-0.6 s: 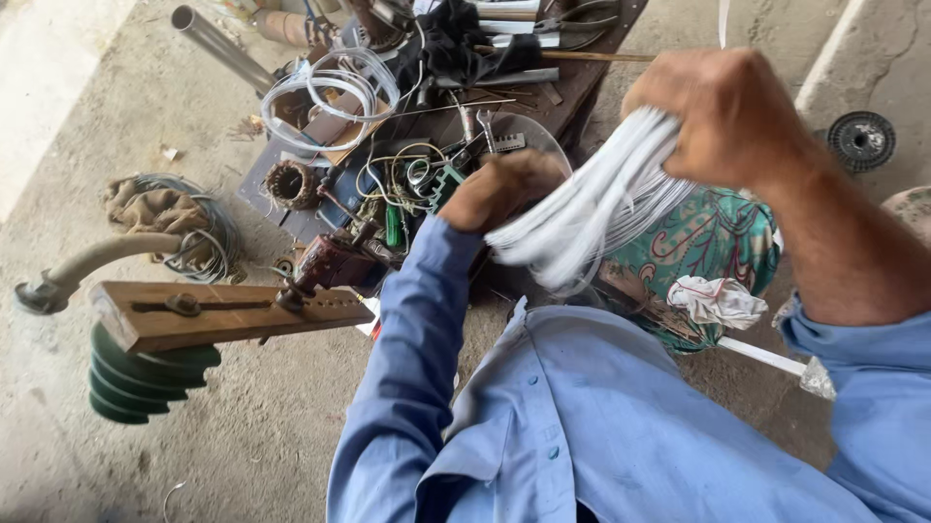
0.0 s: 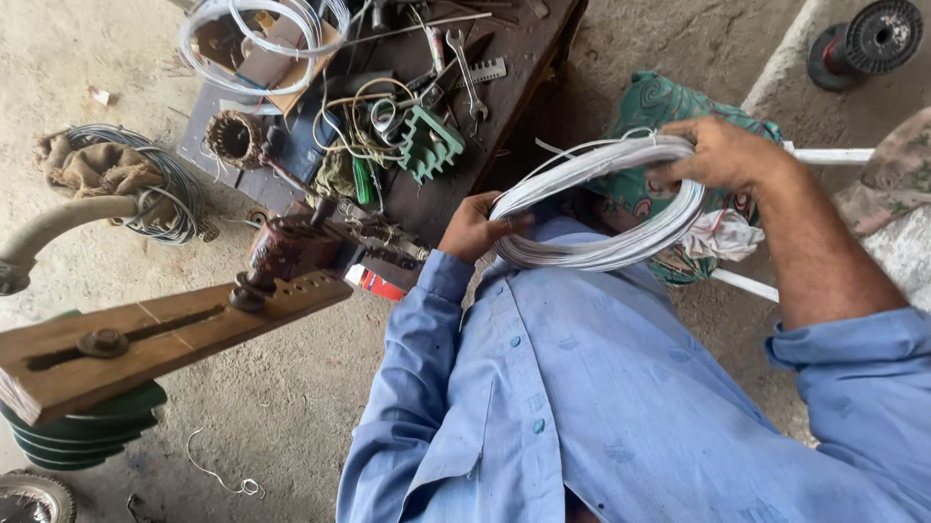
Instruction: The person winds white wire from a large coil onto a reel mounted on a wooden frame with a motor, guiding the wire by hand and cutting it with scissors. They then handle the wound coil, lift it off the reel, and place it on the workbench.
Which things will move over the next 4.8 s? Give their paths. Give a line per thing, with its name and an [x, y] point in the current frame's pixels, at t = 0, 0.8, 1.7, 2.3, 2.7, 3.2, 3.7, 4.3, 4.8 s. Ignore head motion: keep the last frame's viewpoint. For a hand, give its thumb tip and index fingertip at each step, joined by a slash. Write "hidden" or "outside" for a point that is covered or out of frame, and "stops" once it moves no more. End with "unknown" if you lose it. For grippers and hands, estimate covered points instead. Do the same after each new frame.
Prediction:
large white wire coil: [596, 200] outside outside outside outside outside outside stops
left hand: [529, 221]/[527, 201] [361, 8]/outside outside outside outside outside outside [478, 258]/[472, 256] [479, 280]/[477, 280]
right hand: [653, 178]/[648, 160] outside outside outside outside outside outside [458, 124]/[462, 119] [423, 108]/[435, 115]

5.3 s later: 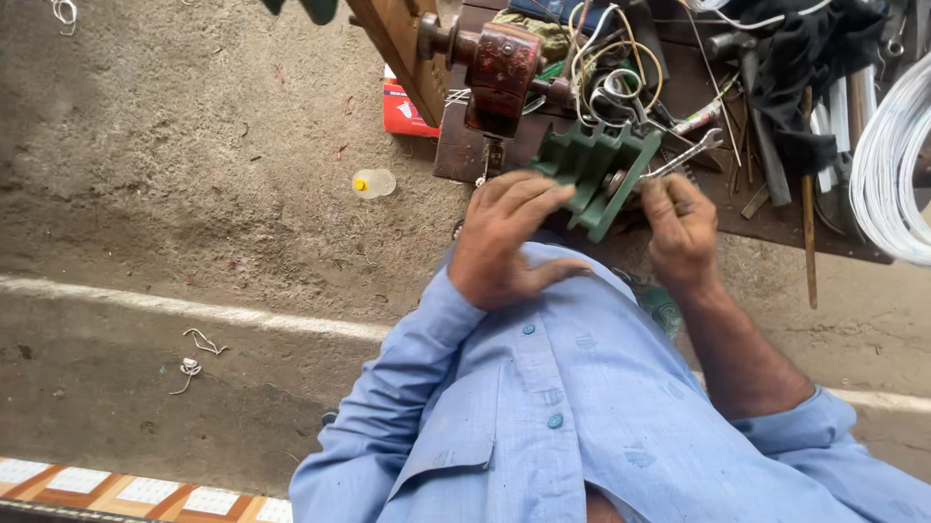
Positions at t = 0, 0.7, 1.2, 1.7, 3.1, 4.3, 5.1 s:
small green stepped winding form: [594, 177] [336, 132] [390, 50] [413, 68] [380, 93] [374, 90] [368, 93]
left hand: [574, 270]/[555, 198] [367, 180]/[329, 136] [405, 120]/[372, 56] [418, 134]/[403, 71] [410, 138]/[389, 82] [397, 142]/[382, 77] [393, 123]/[387, 74]
right hand: [651, 186]/[638, 206] [430, 199]/[437, 179] [487, 253]/[506, 240] [550, 219]/[559, 214] [596, 137]/[606, 150] [439, 130]/[445, 119] [426, 82]/[433, 76]

